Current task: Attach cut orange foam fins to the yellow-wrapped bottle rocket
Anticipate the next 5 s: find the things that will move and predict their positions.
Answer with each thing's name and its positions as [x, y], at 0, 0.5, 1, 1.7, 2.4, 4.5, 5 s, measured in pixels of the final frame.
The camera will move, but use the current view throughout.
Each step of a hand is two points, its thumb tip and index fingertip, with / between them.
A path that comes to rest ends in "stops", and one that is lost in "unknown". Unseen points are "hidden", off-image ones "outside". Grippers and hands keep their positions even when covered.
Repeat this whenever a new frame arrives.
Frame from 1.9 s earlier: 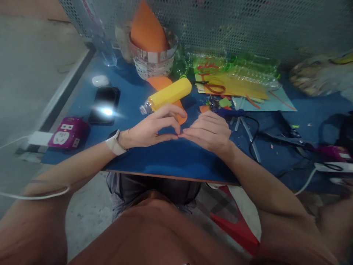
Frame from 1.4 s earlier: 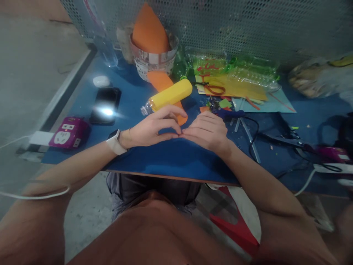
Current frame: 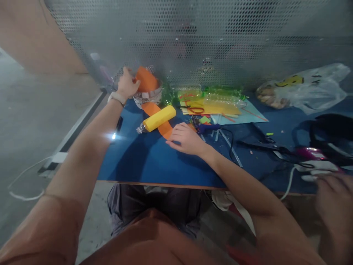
large orange foam sheet: [146, 79] [139, 63] [159, 121] [165, 134] [166, 143] [164, 92] [161, 121]
red and yellow scissors: [192, 108] [192, 108] [192, 108] [192, 108] [194, 106] hidden [191, 124]
left hand: [139, 83]/[133, 76] [126, 74]/[125, 75] [148, 114]/[147, 111] [149, 127]/[146, 132] [157, 128]/[158, 130] [150, 125]/[161, 120] [160, 120]/[150, 130]
right hand: [166, 141]/[169, 145] [167, 135]/[167, 135] [188, 117]/[180, 124] [194, 111]/[194, 114] [199, 110]/[199, 107] unknown

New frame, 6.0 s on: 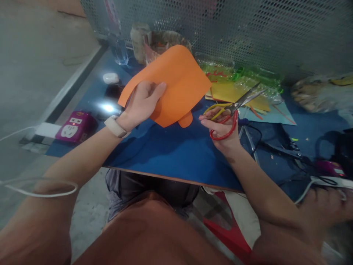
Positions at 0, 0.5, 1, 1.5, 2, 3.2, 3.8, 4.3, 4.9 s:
large orange foam sheet: [174, 82] [179, 89] [176, 79] [175, 78] [181, 86] [181, 88] [182, 92] [183, 92] [186, 97]
red and yellow scissors: [230, 112] [229, 113] [202, 128] [202, 130] [201, 131] [197, 132] stops
left hand: [169, 81]/[150, 100] [173, 89]/[151, 103] [166, 73]/[150, 98] [163, 68]/[145, 96] [178, 84]/[155, 102] [177, 85]/[152, 104] [179, 88]/[156, 104] [178, 90]/[156, 105] [180, 96]/[158, 111]
right hand: [198, 120]/[209, 116] [199, 120]/[208, 120] [189, 136]/[198, 138] [189, 136]/[199, 140] [188, 138]/[197, 143] [185, 140]/[195, 146] [184, 140]/[194, 146] [182, 140]/[196, 147] [182, 140]/[190, 146]

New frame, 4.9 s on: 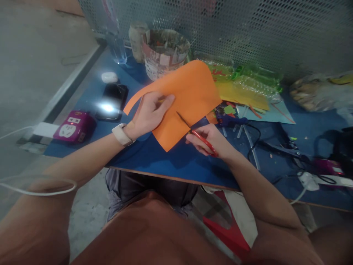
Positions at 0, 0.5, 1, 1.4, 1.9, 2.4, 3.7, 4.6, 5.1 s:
large orange foam sheet: [185, 96] [186, 95] [187, 98] [186, 95] [189, 97] [189, 97] [188, 101] stops
left hand: [179, 94]/[157, 110] [180, 95]/[158, 110] [183, 101]/[163, 114] [183, 100]/[160, 114] [183, 103]/[165, 117] [185, 102]/[163, 116] [185, 102]/[162, 116] [184, 103]/[163, 117] [187, 104]/[163, 118]
right hand: [181, 139]/[189, 145] [180, 139]/[189, 145] [181, 145]/[192, 147] [183, 145]/[188, 146] [190, 144]/[197, 147] [185, 145]/[192, 146] [190, 144]/[196, 148] [179, 146]/[192, 148] [182, 146]/[194, 147]

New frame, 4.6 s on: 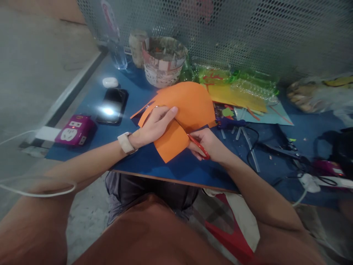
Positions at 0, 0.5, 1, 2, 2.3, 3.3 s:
left hand: [182, 106]/[162, 120] [185, 108]/[162, 121] [185, 110]/[163, 122] [186, 109]/[163, 122] [188, 111]/[165, 125] [186, 112]/[166, 126]
right hand: [177, 148]/[191, 150] [181, 148]/[193, 150] [178, 147]/[194, 151] [181, 149]/[196, 151] [186, 148]/[197, 152] [178, 148]/[196, 151]

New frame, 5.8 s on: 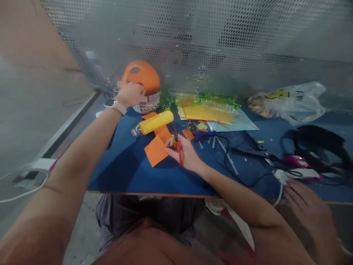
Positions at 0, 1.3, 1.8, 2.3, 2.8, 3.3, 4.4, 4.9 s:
large orange foam sheet: [143, 75] [146, 86] stops
red and yellow scissors: [178, 144] [189, 131] [190, 130] [182, 137] [174, 151] [174, 153] [179, 142] [179, 141]
tiny orange sliver: hidden hidden [171, 138] [162, 142] [158, 141] stops
left hand: [144, 92]/[141, 95] [157, 151]/[158, 154] [159, 149]/[159, 151] [158, 140]/[159, 141] [156, 138]/[156, 139] [152, 140]/[155, 141] [158, 141]/[157, 142] [156, 141]/[157, 143]
right hand: [161, 151]/[173, 147] [171, 139]/[180, 138] [175, 136]/[177, 131] [166, 146]/[166, 139] [159, 159]/[159, 149] [160, 162]/[158, 151] [161, 156]/[163, 144] [163, 153]/[162, 143]

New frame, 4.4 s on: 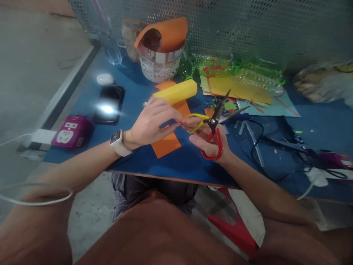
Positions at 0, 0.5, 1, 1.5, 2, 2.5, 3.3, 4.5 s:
red and yellow scissors: [212, 125] [212, 125] [216, 120] [214, 114] [238, 85] [220, 89] stops
small orange foam rectangle: [166, 145] [166, 145] [166, 145] [166, 145] [168, 144] [169, 139] [180, 105] [177, 105]
left hand: [180, 122]/[179, 123] [176, 120]/[178, 123] [174, 119]/[176, 123] [175, 145]/[179, 134] [173, 149]/[181, 131] [176, 139]/[177, 132] [160, 85]/[157, 75] [176, 111]/[172, 111]
right hand: [184, 141]/[186, 125] [187, 138]/[185, 124] [191, 132]/[189, 122] [193, 117]/[205, 129] [227, 94]/[233, 92] [223, 82]/[227, 82] [194, 105]/[197, 108] [186, 110]/[185, 111]

